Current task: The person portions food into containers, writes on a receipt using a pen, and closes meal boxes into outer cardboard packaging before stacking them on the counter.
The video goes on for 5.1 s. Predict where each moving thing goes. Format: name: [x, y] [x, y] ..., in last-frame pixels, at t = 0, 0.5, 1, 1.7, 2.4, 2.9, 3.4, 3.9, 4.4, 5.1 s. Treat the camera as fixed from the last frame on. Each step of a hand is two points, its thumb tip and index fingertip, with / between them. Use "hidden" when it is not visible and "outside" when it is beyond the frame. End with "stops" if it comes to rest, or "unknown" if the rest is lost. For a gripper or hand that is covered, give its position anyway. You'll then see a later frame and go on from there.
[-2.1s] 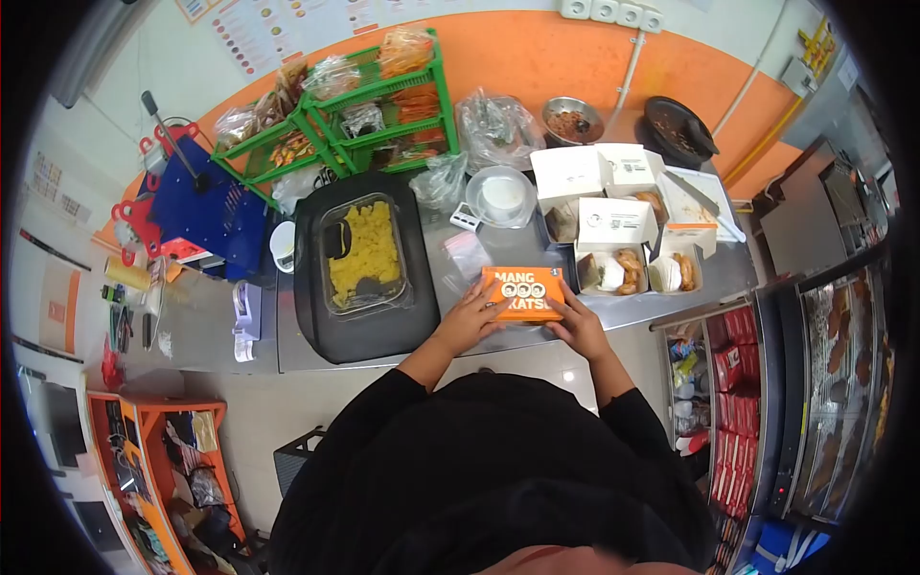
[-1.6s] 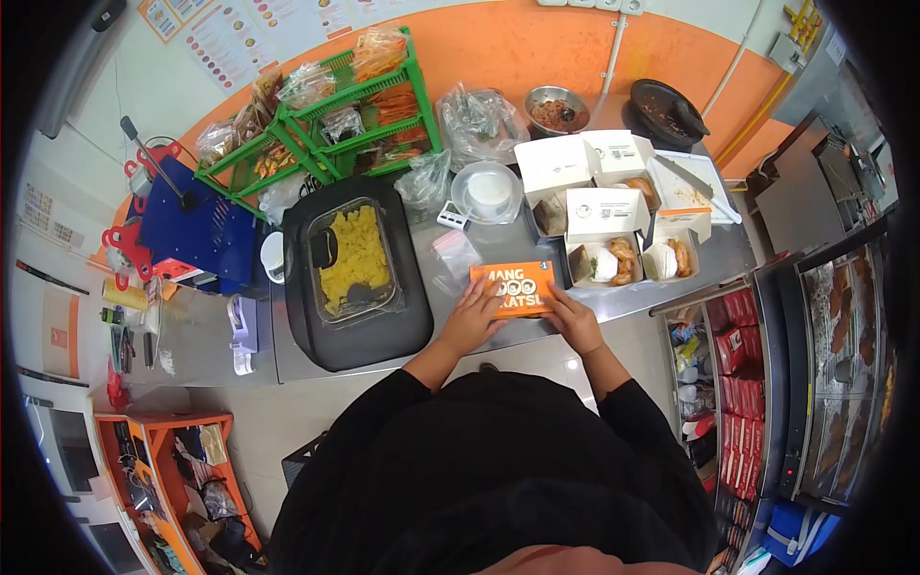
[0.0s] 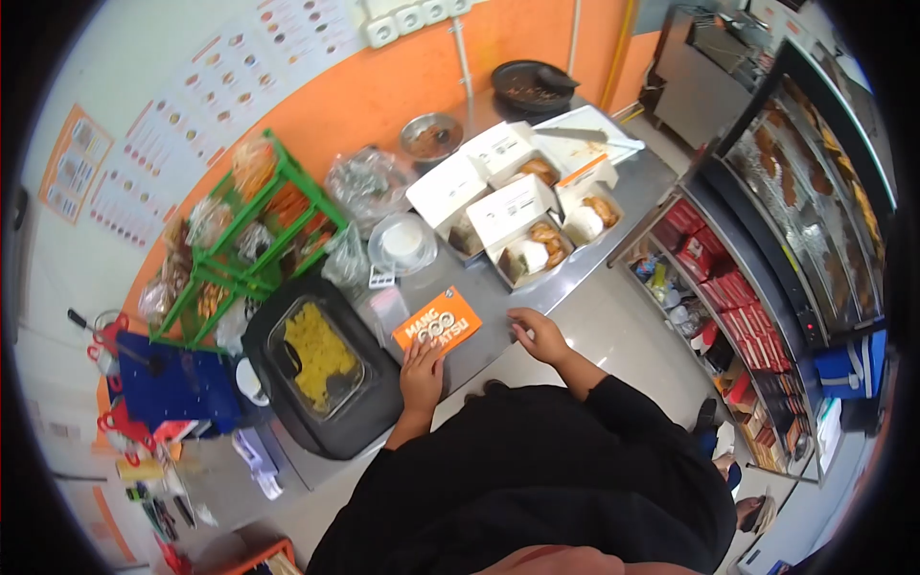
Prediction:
orange Mang Katsu meal box: [526, 246] [526, 246] [530, 248] [522, 260] [523, 261] [517, 267] stops
left hand: [440, 358]/[440, 343] [483, 296]/[462, 269] [481, 248]/[471, 232] [495, 277]/[486, 270] [487, 278]/[490, 283] [493, 296]/[487, 291] [495, 292]/[492, 292] [503, 289]/[495, 288] [503, 289]/[491, 286] [511, 286]/[484, 284]
right hand: [515, 330]/[510, 315] [583, 255]/[576, 249] [579, 238]/[570, 227] [562, 236]/[547, 221] [552, 220]/[541, 229] [543, 234]/[532, 237] [540, 237]/[543, 237] [542, 242]/[543, 239] stops

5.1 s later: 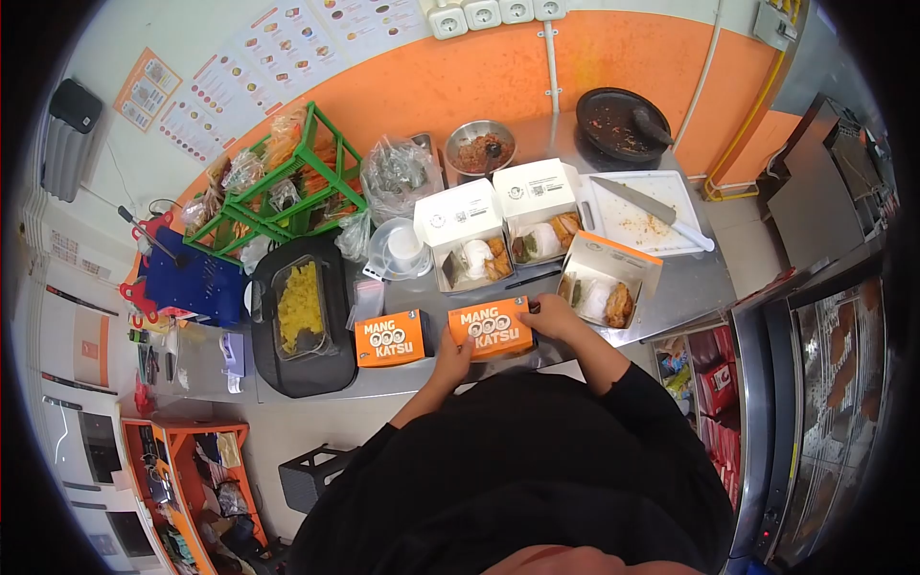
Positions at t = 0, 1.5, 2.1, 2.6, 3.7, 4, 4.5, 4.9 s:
orange Mang Katsu meal box: [490, 328] [482, 328] [378, 338] [378, 346] stops
orange Mang Katsu meal box: [602, 292] [602, 292] [592, 294] [575, 309] [567, 318] stops
left hand: [471, 337]/[453, 321] [483, 356]/[476, 327] [380, 373]/[368, 346] [530, 315]/[522, 276] [527, 310]/[532, 316] [533, 322]/[534, 323] [553, 352]/[560, 318] [550, 355]/[561, 330]
right hand: [518, 316]/[534, 311] [546, 348]/[536, 318] [628, 317]/[631, 297] [627, 278]/[627, 260] [605, 297]/[599, 291] [605, 304]/[599, 289] [602, 339]/[599, 314] [603, 337]/[598, 317]

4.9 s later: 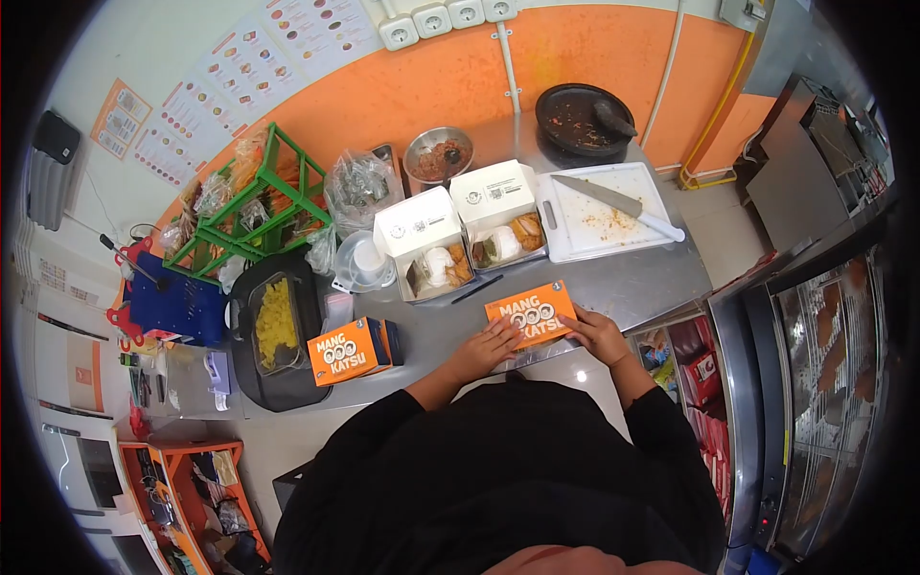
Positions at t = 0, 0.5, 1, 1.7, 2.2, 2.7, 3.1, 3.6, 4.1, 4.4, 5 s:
orange Mang Katsu meal box: [532, 316] [531, 317] [520, 316] [336, 345] [324, 351] stops
orange Mang Katsu meal box: [431, 262] [431, 262] [431, 262] [431, 262] [431, 262] [430, 262] [439, 287] [478, 328] [481, 336] stops
black pen: [477, 289] [477, 289] [477, 289] [467, 293] [440, 322] [375, 308] stops
left hand: [514, 358]/[523, 333] [519, 359]/[522, 332] [504, 348]/[494, 316] [332, 383]/[308, 363] [301, 387]/[280, 368] [276, 419]/[257, 405] [294, 410]/[291, 404] [409, 327]/[412, 312] [434, 338]/[430, 324] [444, 353]/[438, 338] [435, 344]/[442, 348]
right hand: [568, 337]/[561, 317] [568, 341]/[559, 320] [575, 320]/[573, 308] [493, 285]/[493, 276] [462, 326]/[465, 320] [410, 304]/[413, 291] [456, 322]/[455, 319] [509, 314]/[521, 287] [520, 332]/[512, 304] [529, 321]/[514, 311] [512, 313]/[515, 322]

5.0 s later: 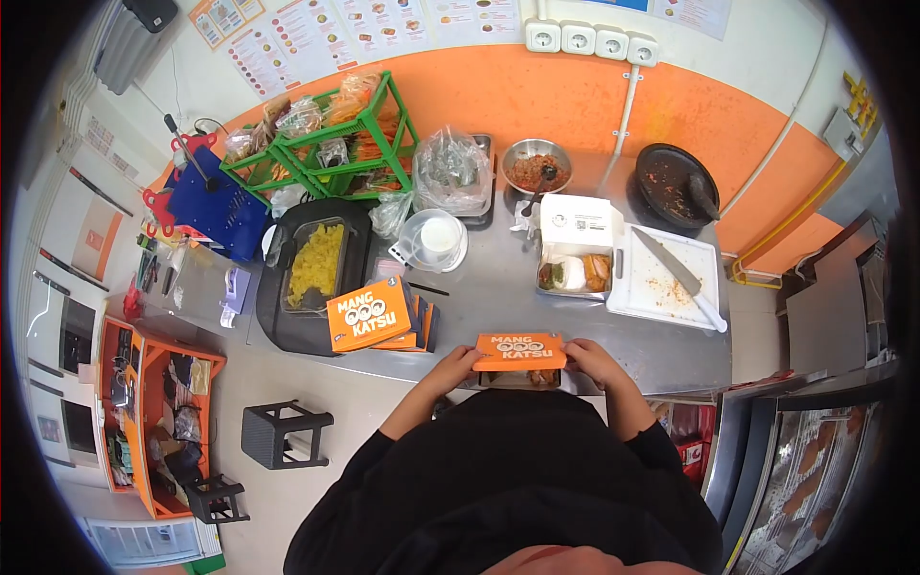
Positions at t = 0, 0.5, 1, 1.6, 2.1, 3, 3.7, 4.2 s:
orange Mang Katsu meal box: [520, 359] [519, 361] [521, 360] [489, 350] [473, 339] stops
orange Mang Katsu meal box: [576, 264] [576, 264] [576, 264] [576, 264] [576, 264] [566, 329] [571, 343] [577, 351]
left hand: [479, 346]/[480, 351] [486, 363]/[477, 356] [497, 392]/[513, 369] [471, 385]/[482, 367] [456, 370]/[460, 356] [528, 278]/[525, 276] [545, 328]/[537, 317] [544, 325]/[549, 332]
right hand: [561, 344]/[558, 352] [558, 357]/[555, 345] [549, 389]/[542, 365] [523, 378]/[509, 360] [592, 304]/[596, 288] [610, 293]/[617, 276] [609, 346]/[612, 336] [624, 346]/[612, 346]

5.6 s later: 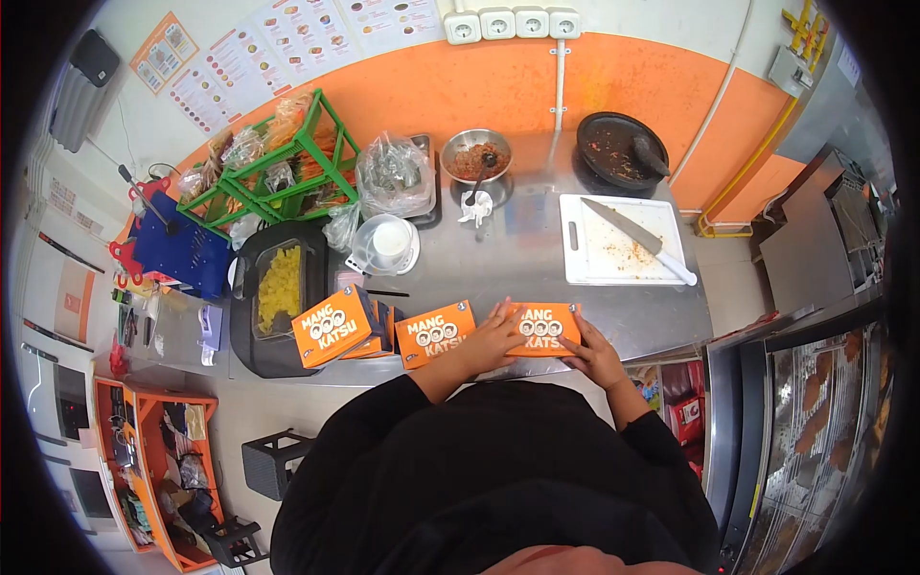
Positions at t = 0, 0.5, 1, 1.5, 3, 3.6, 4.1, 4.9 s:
orange Mang Katsu meal box: [436, 333] [436, 333] [436, 333] hidden [491, 366] [262, 423] [229, 442] [186, 366]
orange Mang Katsu meal box: [542, 329] [543, 330] [523, 328] [438, 332] [474, 324] [230, 400] [207, 432] [172, 358]
left hand: [516, 361]/[529, 336] [522, 360]/[525, 330] [502, 361]/[493, 338] [426, 370]/[414, 353] [435, 348]/[428, 326] [205, 443]/[225, 427] [194, 453]/[215, 451] [159, 373]/[177, 377]
right hand: [565, 360]/[559, 338] [573, 361]/[568, 340] [557, 357]/[553, 337] [482, 350]/[472, 324] [521, 302]/[498, 298] [230, 358]/[231, 367] [203, 399]/[207, 410] [169, 336]/[173, 345]

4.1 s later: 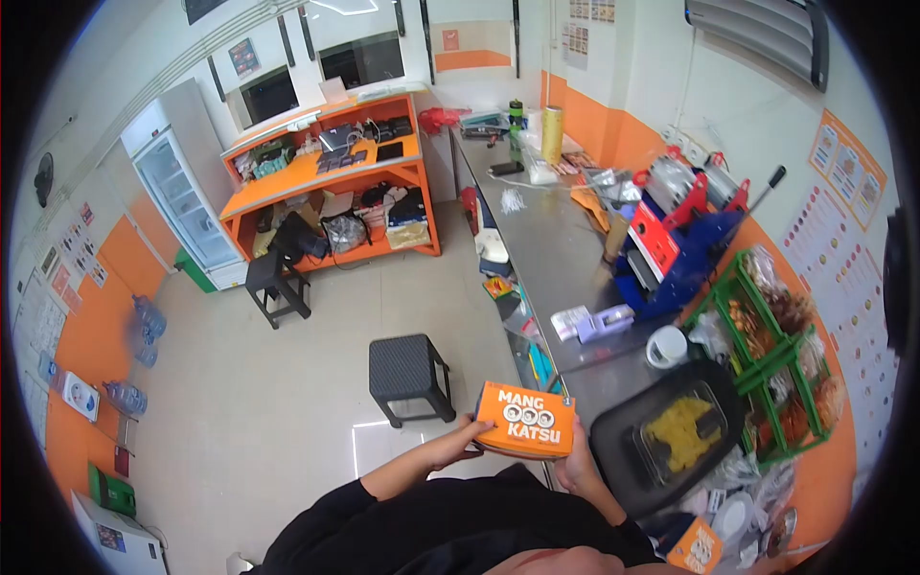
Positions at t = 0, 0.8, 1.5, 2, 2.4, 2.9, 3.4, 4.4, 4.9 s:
orange Mang Katsu meal box: [519, 454] [538, 294] [543, 288] stops
orange Mang Katsu meal box: [525, 421] [538, 257] [551, 239] stops
left hand: [492, 419]/[484, 419] [516, 245]/[511, 266] [533, 235]/[542, 218] [540, 244]/[541, 231] [540, 245]/[541, 232] [540, 244]/[541, 232] [540, 243]/[542, 230] [539, 242]/[542, 230] [541, 240]/[551, 220]
right hand: [580, 417]/[553, 410] [571, 254]/[554, 256] [578, 291]/[578, 292] [597, 319]/[598, 329] [597, 334]/[607, 347] [607, 339]/[600, 342] [592, 363]/[591, 367] [551, 249]/[555, 255] [545, 256]/[551, 260]

